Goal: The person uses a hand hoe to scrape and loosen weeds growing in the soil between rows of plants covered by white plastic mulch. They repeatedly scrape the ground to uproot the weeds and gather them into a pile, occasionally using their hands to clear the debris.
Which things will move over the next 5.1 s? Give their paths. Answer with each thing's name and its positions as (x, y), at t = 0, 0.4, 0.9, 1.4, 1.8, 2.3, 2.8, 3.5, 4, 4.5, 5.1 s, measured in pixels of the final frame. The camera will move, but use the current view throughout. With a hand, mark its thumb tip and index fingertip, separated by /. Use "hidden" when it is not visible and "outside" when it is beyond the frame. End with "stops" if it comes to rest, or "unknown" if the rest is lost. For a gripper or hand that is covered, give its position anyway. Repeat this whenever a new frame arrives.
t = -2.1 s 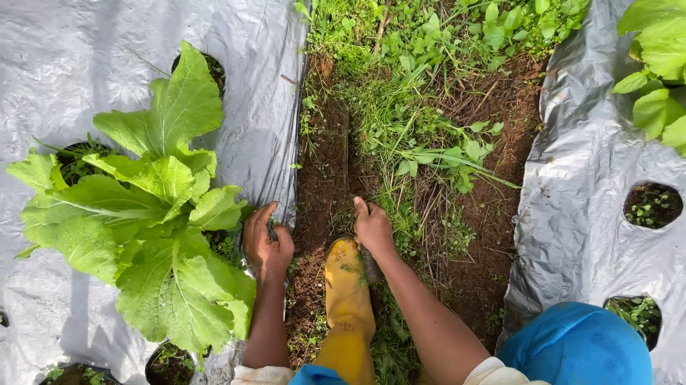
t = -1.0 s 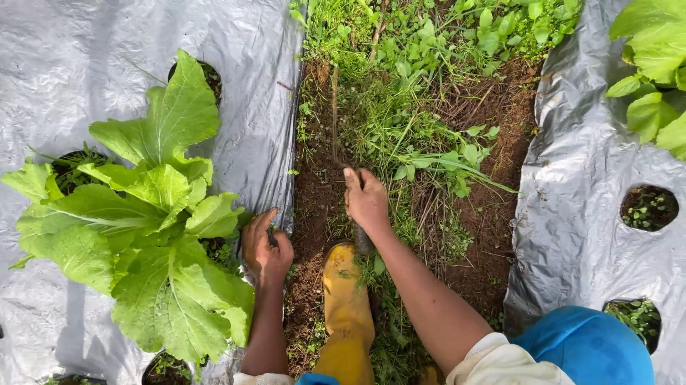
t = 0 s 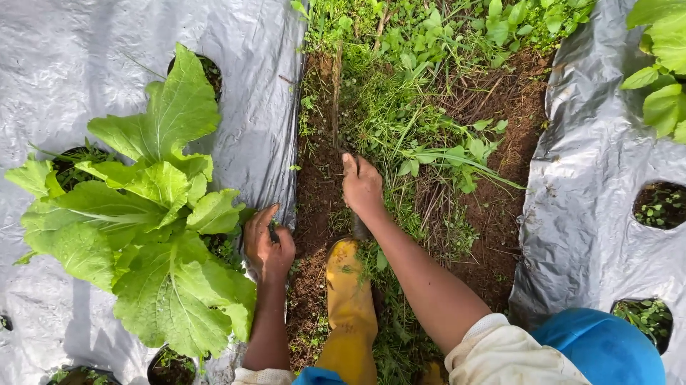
hand hoe with a flat rectangular blade: (338, 134) (335, 140) (352, 153) (332, 162) (336, 151) (315, 158) (311, 168) (313, 171) (309, 171) (310, 164) (312, 163)
right hand: (349, 156)/(344, 178) (342, 159)/(337, 180) (354, 171)/(344, 190) (346, 184)/(341, 202) (347, 171)/(337, 191) (328, 182)/(319, 202) (322, 191)/(314, 212) (329, 197)/(320, 215) (326, 195)/(314, 216) (323, 186)/(314, 207) (328, 186)/(319, 205)

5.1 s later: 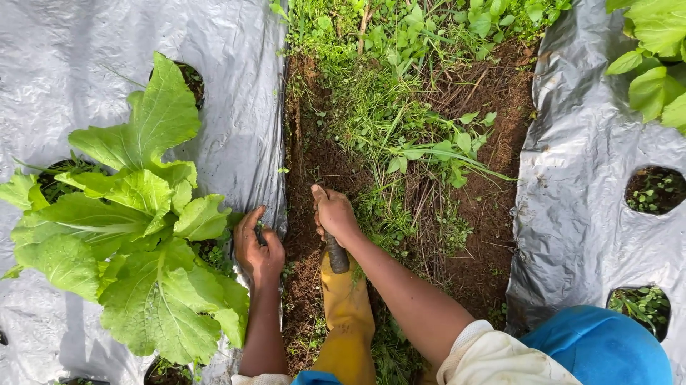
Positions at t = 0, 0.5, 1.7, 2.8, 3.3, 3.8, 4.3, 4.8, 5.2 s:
hand hoe with a flat rectangular blade: (301, 166) (313, 165) (472, 120) (501, 126) (576, 86) (652, 70) (541, 28) (543, 39) (551, 41)
left hand: (260, 227)/(259, 209) (260, 229)/(261, 211) (259, 226)/(261, 209) (247, 49)/(229, 20) (247, 46)/(226, 27) (252, 22)/(229, 1) (256, 31)/(242, 0) (256, 28)/(237, 3) (258, 24)/(238, 4)
right hand: (317, 188)/(310, 208) (325, 185)/(317, 204) (456, 176)/(465, 176) (488, 168)/(504, 163) (587, 133)/(599, 137) (658, 119)/(669, 150) (523, 48)/(509, 74) (522, 67)/(513, 84) (523, 71)/(515, 89)

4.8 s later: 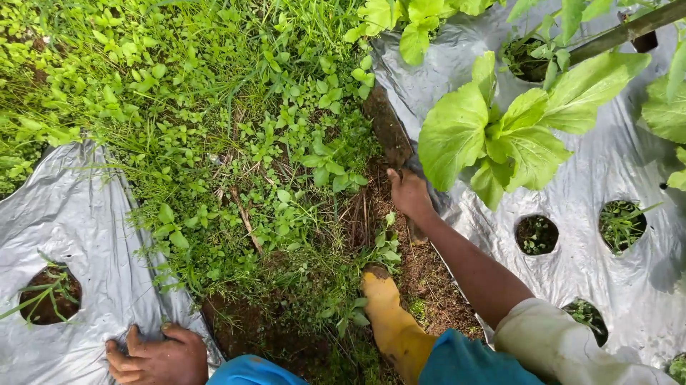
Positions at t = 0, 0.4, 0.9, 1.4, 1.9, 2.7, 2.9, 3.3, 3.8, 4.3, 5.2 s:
hand hoe with a flat rectangular blade: (393, 142) (400, 143) (389, 160) (371, 174) (383, 166) (384, 176) (387, 180) (384, 184) (368, 170) (379, 156) (373, 148)
left hand: (162, 327)/(133, 332) (161, 329)/(134, 332) (160, 329)/(135, 334) (170, 326)/(140, 329) (184, 323)/(159, 315) stops
right hand: (392, 173)/(394, 183) (395, 175)/(397, 192) (388, 186)/(394, 189) (371, 203)/(375, 202) (381, 197)/(392, 195) (388, 199)/(393, 217) (391, 205)/(391, 220) (390, 213)/(389, 226) (366, 200)/(371, 209) (380, 181)/(384, 198) (373, 172)/(372, 174)

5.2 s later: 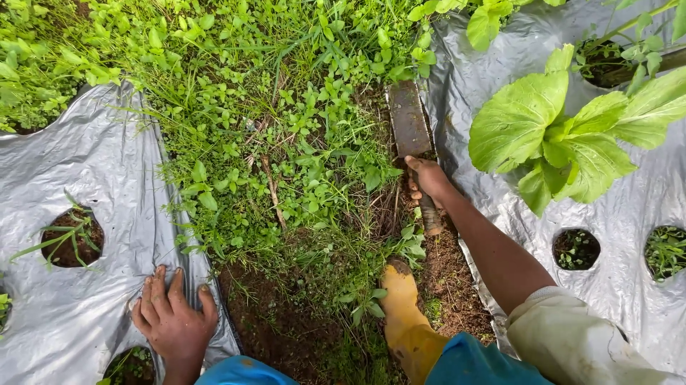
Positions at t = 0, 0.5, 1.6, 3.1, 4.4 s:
hand hoe with a flat rectangular blade: (412, 134) (374, 206) (399, 171) (402, 137) (395, 127)
right hand: (408, 158)/(404, 161) (385, 222)/(398, 229) (407, 201)/(419, 197) (404, 167)/(411, 182) (400, 159)/(405, 166)

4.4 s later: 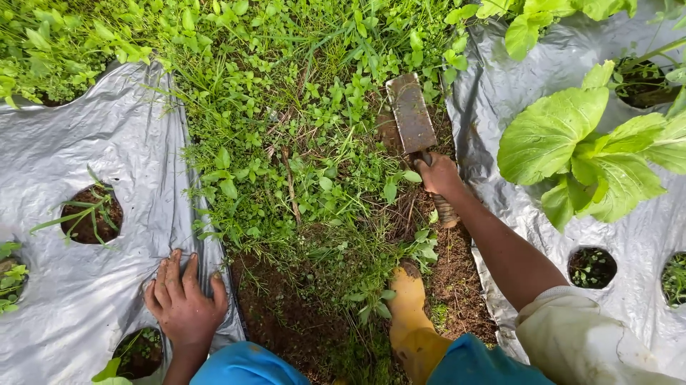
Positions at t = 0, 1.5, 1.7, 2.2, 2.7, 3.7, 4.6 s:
hand hoe with a flat rectangular blade: (415, 128) (404, 130) (398, 141) (389, 175) (434, 132) (391, 114) (384, 126)
right hand: (417, 161)/(421, 168) (419, 178)/(414, 165) (418, 179)/(420, 182) (414, 201)/(411, 183) (425, 167)/(428, 172) (411, 157)/(401, 145) (418, 170)/(405, 150)

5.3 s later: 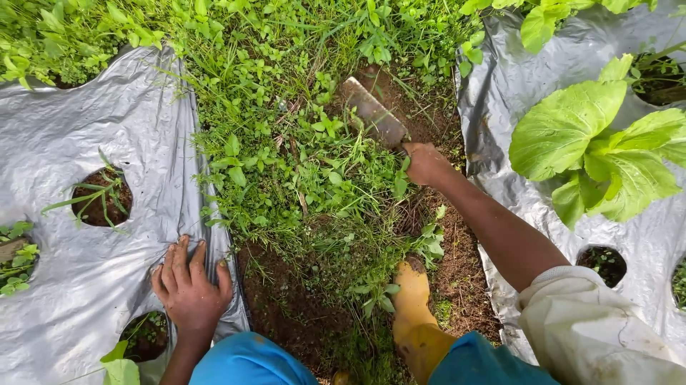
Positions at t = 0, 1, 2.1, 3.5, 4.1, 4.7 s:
hand hoe with a flat rectangular blade: (383, 122) (372, 127) (435, 163) (389, 119) (362, 136) (377, 131)
right hand: (419, 171)/(400, 146) (422, 163)/(404, 158) (440, 206)/(438, 210) (418, 156)/(419, 155) (401, 169)/(399, 163) (411, 167)/(415, 169)

